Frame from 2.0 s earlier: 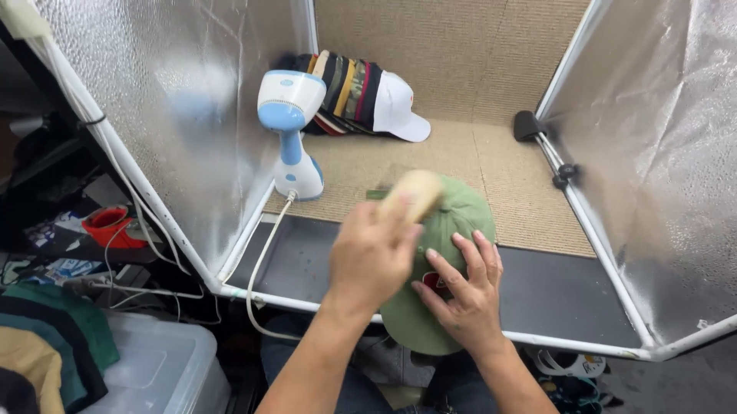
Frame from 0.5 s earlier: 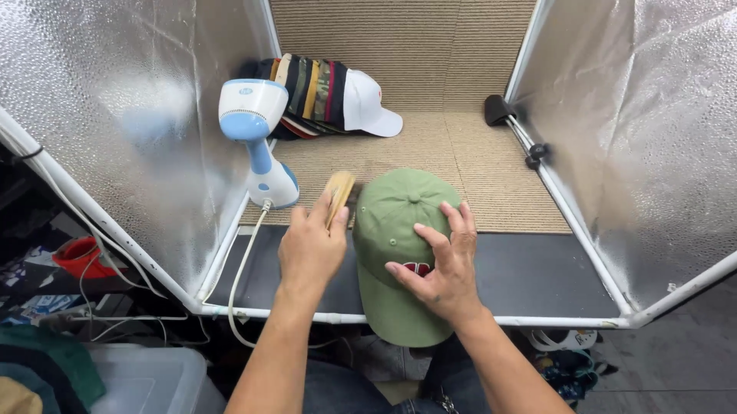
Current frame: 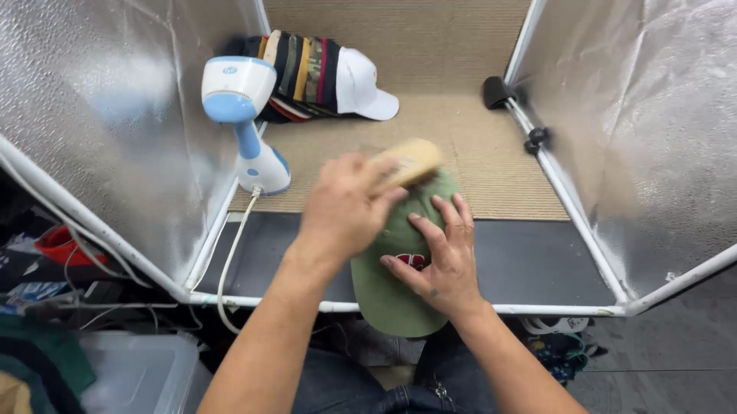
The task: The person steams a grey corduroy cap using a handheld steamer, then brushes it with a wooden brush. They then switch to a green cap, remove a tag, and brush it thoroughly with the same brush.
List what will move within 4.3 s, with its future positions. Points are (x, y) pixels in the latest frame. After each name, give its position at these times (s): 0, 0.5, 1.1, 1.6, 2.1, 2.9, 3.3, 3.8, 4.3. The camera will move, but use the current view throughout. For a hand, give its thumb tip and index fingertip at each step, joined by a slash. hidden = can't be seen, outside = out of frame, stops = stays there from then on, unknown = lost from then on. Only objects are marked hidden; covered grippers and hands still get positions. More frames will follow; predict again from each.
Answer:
wooden brush: (403, 168) (366, 132) (356, 165) (366, 151) (337, 219) (344, 218) (337, 201) (337, 221) (382, 187)
left hand: (402, 191)/(397, 163) (371, 138)/(361, 127) (370, 155)/(349, 172) (371, 162)/(355, 153) (338, 224)/(330, 225) (351, 235)/(329, 215) (341, 212)/(330, 198) (341, 238)/(321, 221) (390, 207)/(377, 187)
right hand: (383, 257)/(413, 217) (383, 256)/(413, 218) (384, 266)/(413, 231) (383, 254)/(416, 217) (383, 252)/(417, 215) (419, 238)/(434, 199) (423, 231)/(434, 202) (412, 244)/(439, 201) (405, 247)/(440, 200)

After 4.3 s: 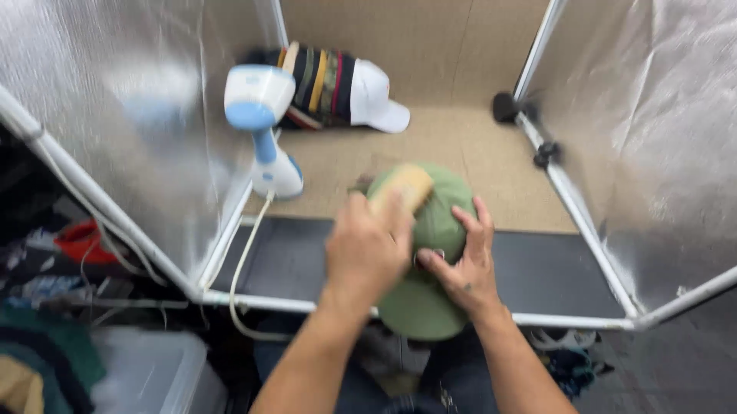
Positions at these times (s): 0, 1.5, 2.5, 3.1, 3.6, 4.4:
wooden brush: (400, 195) (417, 151) (354, 207) (410, 178) (336, 191) (434, 155)
left hand: (407, 215)/(394, 195) (414, 146)/(415, 150) (357, 222)/(348, 210) (406, 200)/(397, 176) (341, 208)/(321, 189) (443, 236)/(420, 211)
right hand: (419, 255)/(455, 209) (422, 252)/(455, 208) (416, 253)/(455, 211) (415, 250)/(453, 211) (419, 252)/(455, 210) (437, 155)/(433, 150)

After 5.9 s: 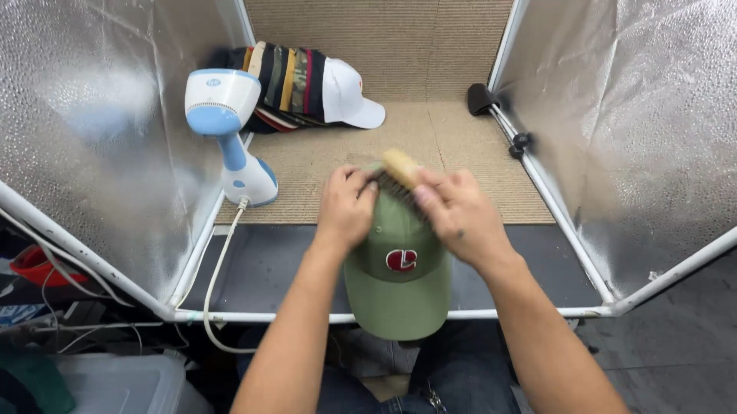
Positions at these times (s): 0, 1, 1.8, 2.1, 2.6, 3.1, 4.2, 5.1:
wooden brush: (405, 176) (458, 217) (412, 305) (426, 306) (429, 320) (375, 293) (483, 240) (403, 229)
left hand: (375, 183)/(375, 176) (378, 176)/(386, 166) stops
right hand: (424, 195)/(420, 174) (476, 239)/(482, 212) (431, 335)/(421, 298) (442, 343)/(442, 304) (443, 340)/(439, 309) (385, 318)/(382, 293) (492, 253)/(496, 227) (418, 252)/(431, 210)

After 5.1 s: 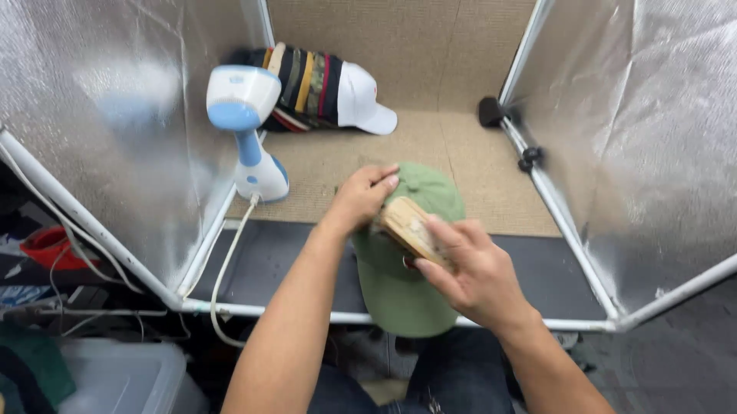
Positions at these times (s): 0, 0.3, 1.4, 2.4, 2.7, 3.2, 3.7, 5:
wooden brush: (415, 232) (480, 220) (456, 217) (458, 237) (459, 211) (441, 197) (467, 200) (473, 218)
left hand: (393, 181)/(397, 169) (395, 180)/(398, 168) (396, 175)/(393, 169) (390, 205)/(377, 185) (382, 206)/(370, 189) (380, 207)/(372, 187) (378, 209)/(370, 189) (376, 209)/(367, 191)
right hand: (428, 257)/(443, 215) (479, 221)/(490, 208) (468, 228)/(473, 202) (460, 231)/(461, 222) (471, 222)/(475, 200) (448, 211)/(448, 190) (475, 190)/(469, 187) (482, 208)/(477, 206)

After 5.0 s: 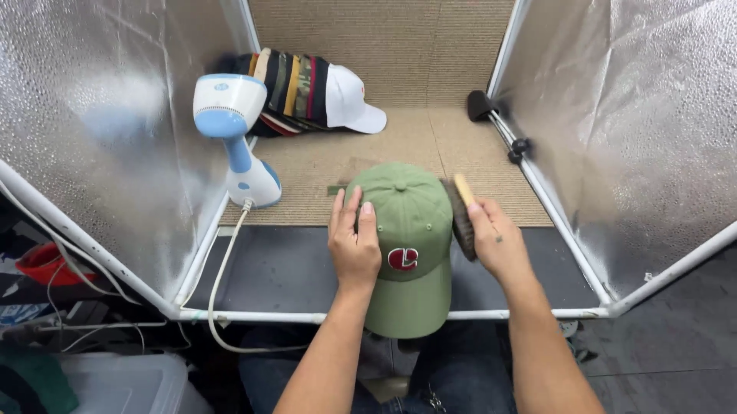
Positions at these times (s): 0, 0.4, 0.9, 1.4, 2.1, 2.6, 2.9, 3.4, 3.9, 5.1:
wooden brush: (463, 213) (459, 207) (421, 170) (406, 160) (334, 201) (332, 200) (340, 204) (331, 233) (418, 235) (392, 213)
left hand: (367, 207)/(358, 190) (366, 207)/(357, 188) (436, 194)/(401, 164) (407, 171)/(391, 172) (357, 186)/(338, 198) (334, 201)/(325, 210) (338, 217)/(323, 197) (328, 241)/(319, 227) (422, 263)/(416, 230) (401, 240)/(391, 217)
right hand: (472, 203)/(467, 201) (467, 200)/(463, 198) (417, 197)/(440, 197) (392, 256)/(392, 234) (391, 254)/(392, 232) (387, 259)/(394, 230) (410, 216)/(413, 198) (426, 201)/(432, 197) (437, 212)/(436, 198) (436, 207)/(435, 199)

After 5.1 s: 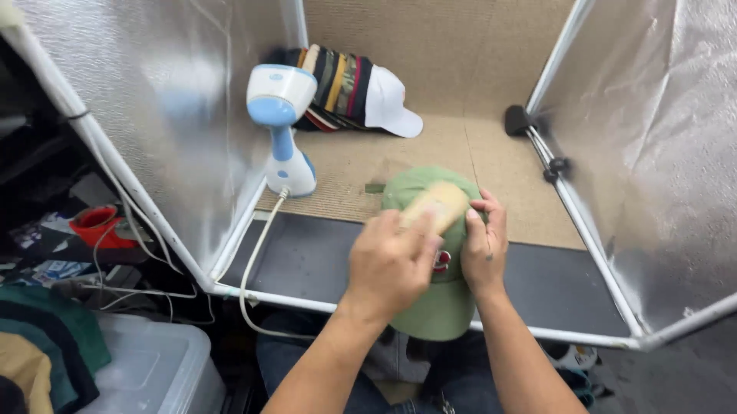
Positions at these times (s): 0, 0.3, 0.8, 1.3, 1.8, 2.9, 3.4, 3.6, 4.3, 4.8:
wooden brush: (432, 212) (417, 192) (406, 179) (382, 162) (370, 196) (391, 166) (431, 151) (464, 170) (434, 162) (382, 185)
left hand: (438, 239)/(430, 216) (426, 215)/(416, 197) (415, 198)/(403, 179) (389, 172)/(375, 163) (365, 191)/(352, 197) (390, 164)/(383, 167) (435, 162)/(427, 154) (465, 171)/(460, 167) (433, 160)/(429, 156) (409, 164)/(401, 167)

